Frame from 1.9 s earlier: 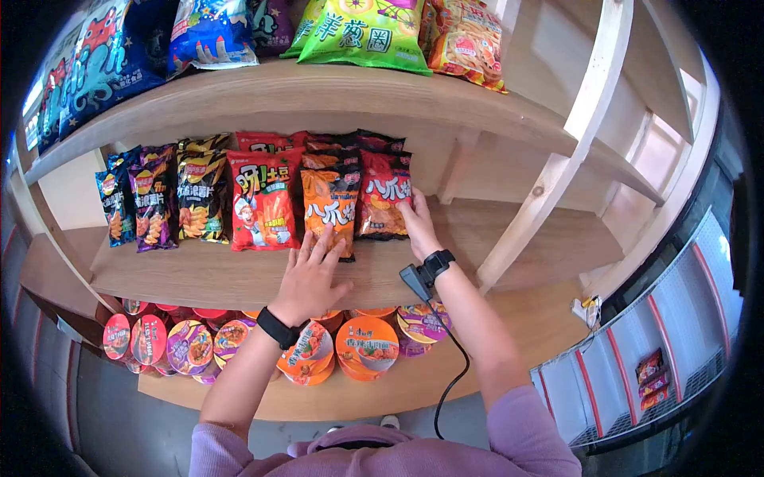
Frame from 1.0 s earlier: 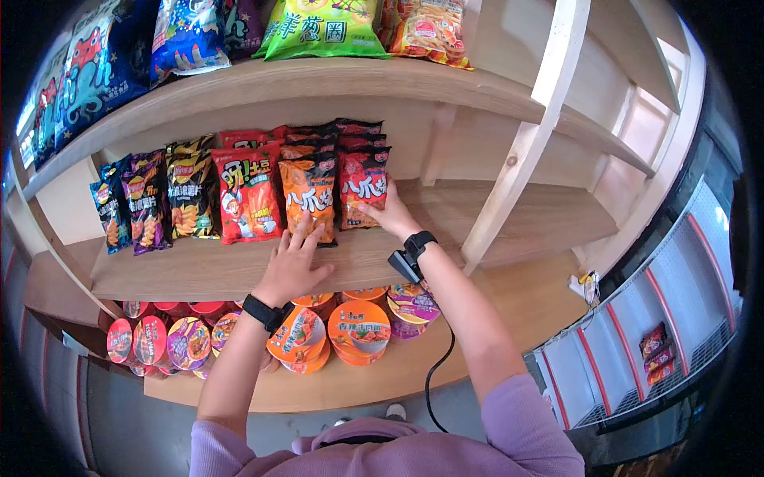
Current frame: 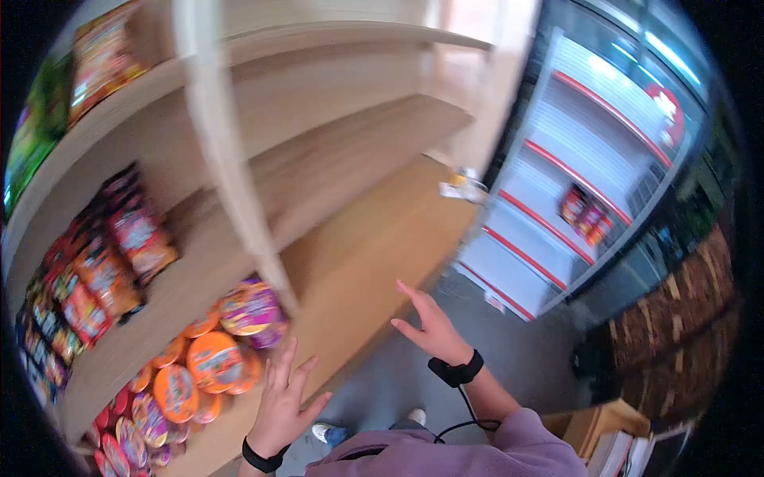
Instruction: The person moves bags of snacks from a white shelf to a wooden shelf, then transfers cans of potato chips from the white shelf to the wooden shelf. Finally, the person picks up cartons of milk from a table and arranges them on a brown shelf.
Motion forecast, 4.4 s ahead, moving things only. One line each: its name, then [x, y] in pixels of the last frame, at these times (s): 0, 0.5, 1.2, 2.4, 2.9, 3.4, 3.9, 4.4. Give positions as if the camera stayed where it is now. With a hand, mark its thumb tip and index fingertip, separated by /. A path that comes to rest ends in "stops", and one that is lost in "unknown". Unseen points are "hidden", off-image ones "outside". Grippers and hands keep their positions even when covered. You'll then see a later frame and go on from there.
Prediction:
red and black snack bag: [573, 205] [573, 205] [573, 205] [565, 207] [542, 231] [513, 249] [519, 246] [520, 249]
red and black snack bag: hidden hidden hidden hidden [565, 184] [574, 217] [566, 215] [564, 209]
left hand: [327, 398]/[314, 359] [536, 351]/[538, 332] [539, 262]/[534, 254] [531, 231]/[520, 223] [549, 239]/[534, 234] [521, 254]/[505, 254] [527, 251]/[510, 251] [528, 255]/[511, 254]
right hand: [397, 323]/[402, 283] [570, 334]/[573, 322] [564, 262]/[562, 255] [569, 204]/[570, 200] [552, 215]/[547, 211] [581, 207]/[586, 201] [575, 202]/[579, 195] [577, 202]/[578, 200]

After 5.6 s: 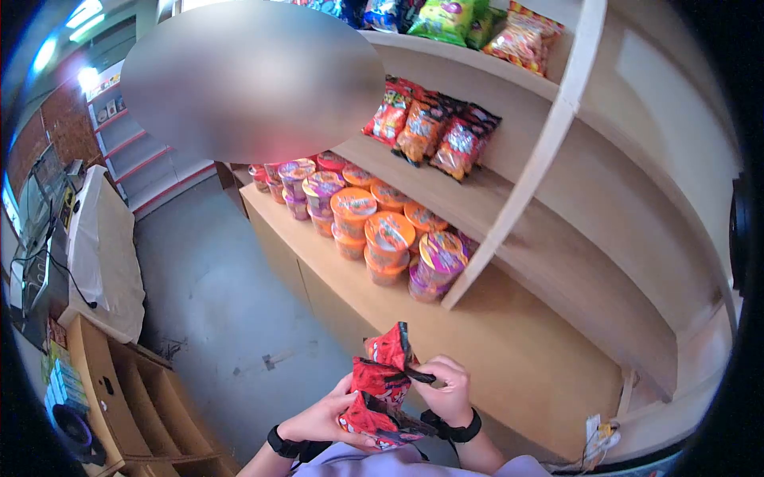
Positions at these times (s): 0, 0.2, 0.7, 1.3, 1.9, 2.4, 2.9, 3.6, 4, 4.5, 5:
red and black snack bag: [380, 423] [355, 348] [313, 230] [302, 205] [301, 184] [335, 180] [328, 188] [335, 179] [393, 178] [497, 175] [493, 167]
red and black snack bag: [380, 382] [345, 283] [317, 170] [314, 153] [314, 138] [349, 140] [497, 149] [459, 122] stops
red and black snack bag: [392, 348] [361, 252] [408, 120] [500, 146] [497, 134] [412, 64] stops
left hand: [369, 443]/[376, 382] [352, 370]/[353, 320] [304, 237]/[321, 217] [290, 210]/[307, 197] [294, 188]/[307, 180] [324, 185]/[345, 174] [319, 193]/[331, 188] [331, 183]/[341, 177] [339, 193]/[353, 176] [312, 187]/[320, 181] [322, 195]/[330, 191]
right hand: [411, 375]/[415, 369] [383, 307]/[379, 291] [466, 167]/[464, 160] [541, 146]/[538, 147] [532, 140]/[546, 135] [354, 204]/[380, 184] [503, 161]/[511, 161] [351, 182]/[381, 168] [380, 187]/[408, 180] [490, 187]/[515, 176] [479, 191]/[502, 162]

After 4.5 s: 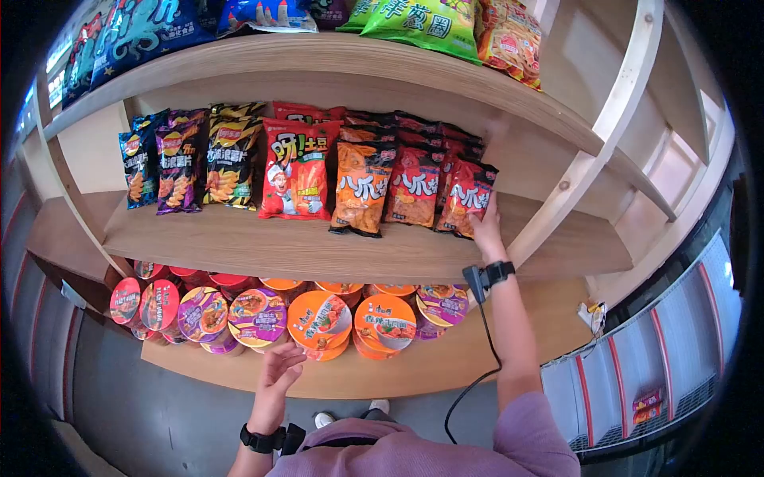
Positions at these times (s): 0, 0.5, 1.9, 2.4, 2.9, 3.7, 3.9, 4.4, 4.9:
purple potato chip can: [647, 401] [647, 401] [647, 401] [647, 401] [646, 398] [647, 383] [643, 385] [628, 383] [631, 372]
red potato chip can: hidden hidden hidden hidden hidden hidden [664, 373] [640, 400] [643, 397]
left hand: [300, 368]/[293, 346] [313, 362]/[312, 346] [590, 417]/[590, 414] [626, 379]/[626, 377] [634, 371]/[632, 370] [638, 393]/[639, 379] [633, 398]/[634, 382] [624, 400]/[618, 388] [629, 390]/[619, 378]
right hand: [467, 216]/[485, 192] [455, 225]/[473, 184] [583, 459]/[585, 453] [625, 423]/[627, 420] [640, 400]/[645, 405] [633, 394]/[635, 388] [636, 397]/[635, 385] [645, 395]/[644, 397] [648, 396]/[647, 393]

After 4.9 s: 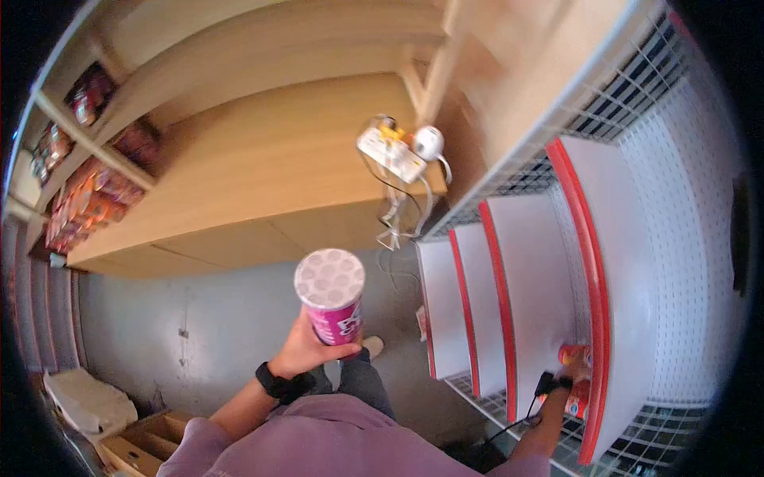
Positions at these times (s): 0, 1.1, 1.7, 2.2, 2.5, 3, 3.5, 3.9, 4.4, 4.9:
purple potato chip can: [333, 301] [77, 344] [62, 310] [53, 280] [42, 298] [41, 337] [26, 320] hidden hidden hidden
red potato chip can: [575, 355] [176, 294] [84, 249] [68, 231] [63, 249] [34, 300] [20, 284] hidden hidden hidden
left hand: [356, 351]/[340, 300] [105, 350]/[97, 324] [79, 310]/[81, 305] [68, 281]/[70, 277] [56, 297]/[56, 295] [53, 334]/[52, 340] [33, 318]/[37, 325] [31, 326]/[37, 330] [27, 305]/[29, 308] [20, 292]/[24, 294]
right hand: [583, 362]/[587, 352] [202, 303]/[221, 260] [118, 256]/[118, 217] [98, 241]/[99, 207] [91, 255]/[89, 225] [60, 305]/[57, 283] [37, 282]/[36, 265] [34, 291]/[34, 279] [29, 278]/[30, 266] [22, 264]/[22, 253]

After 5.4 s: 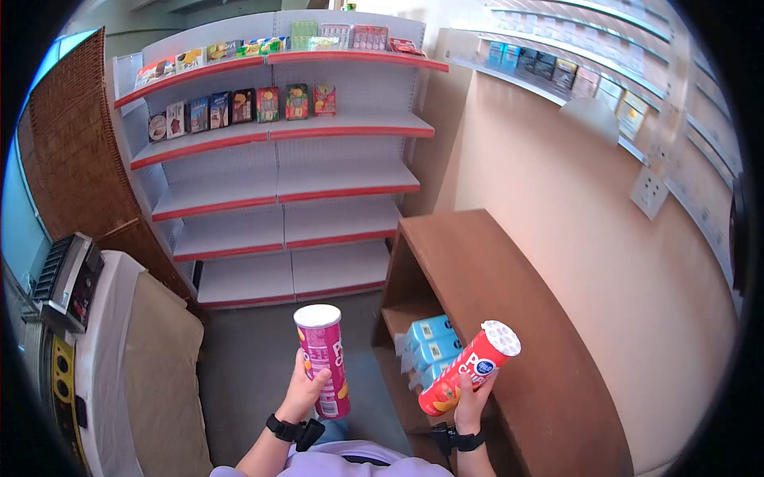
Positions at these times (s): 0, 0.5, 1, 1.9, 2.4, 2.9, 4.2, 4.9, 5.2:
purple potato chip can: [325, 361] [316, 189] [339, 116] [346, 88] [356, 86] [356, 88] [364, 91] [364, 90] hidden
red potato chip can: [468, 368] [402, 210] [383, 127] [377, 93] [378, 83] [371, 81] [361, 78] [361, 78] hidden
left hand: [330, 367]/[319, 346] [308, 199]/[323, 208] [334, 133]/[342, 136] [347, 92]/[357, 98] [362, 86]/[356, 89] [362, 90]/[351, 91] [368, 107]/[353, 96] [348, 202]/[357, 194] [372, 330]/[387, 329]
right hand: [462, 373]/[490, 353] [400, 229]/[426, 220] [387, 142]/[402, 143] [401, 100]/[397, 103] [390, 88]/[393, 89] [370, 84]/[374, 83] [381, 99]/[393, 100] [402, 216]/[420, 211] outside

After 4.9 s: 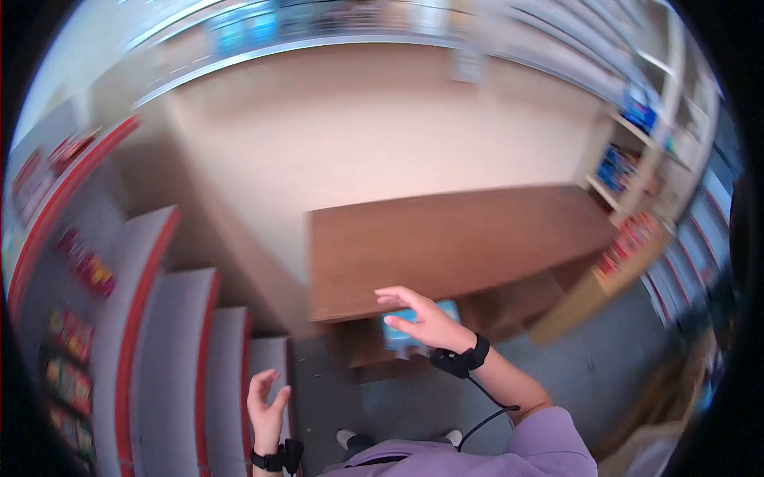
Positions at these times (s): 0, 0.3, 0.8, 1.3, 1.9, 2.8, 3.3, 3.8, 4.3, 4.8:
left hand: [289, 390]/[276, 373] [493, 369]/[495, 355] [630, 349]/[633, 343] [678, 309]/[679, 306] [695, 301]/[695, 300] [704, 277]/[704, 277] [701, 265]/[701, 265] [699, 257]/[698, 256] [698, 255]/[697, 254] [704, 262]/[702, 257]
right hand: [389, 322]/[382, 296] [611, 354]/[610, 345] [670, 381]/[669, 377] [693, 387]/[693, 384] [711, 344]/[711, 342] [710, 308]/[710, 306] [713, 283]/[712, 282] [708, 277]/[710, 275] [707, 275]/[711, 277] [706, 268]/[705, 269]

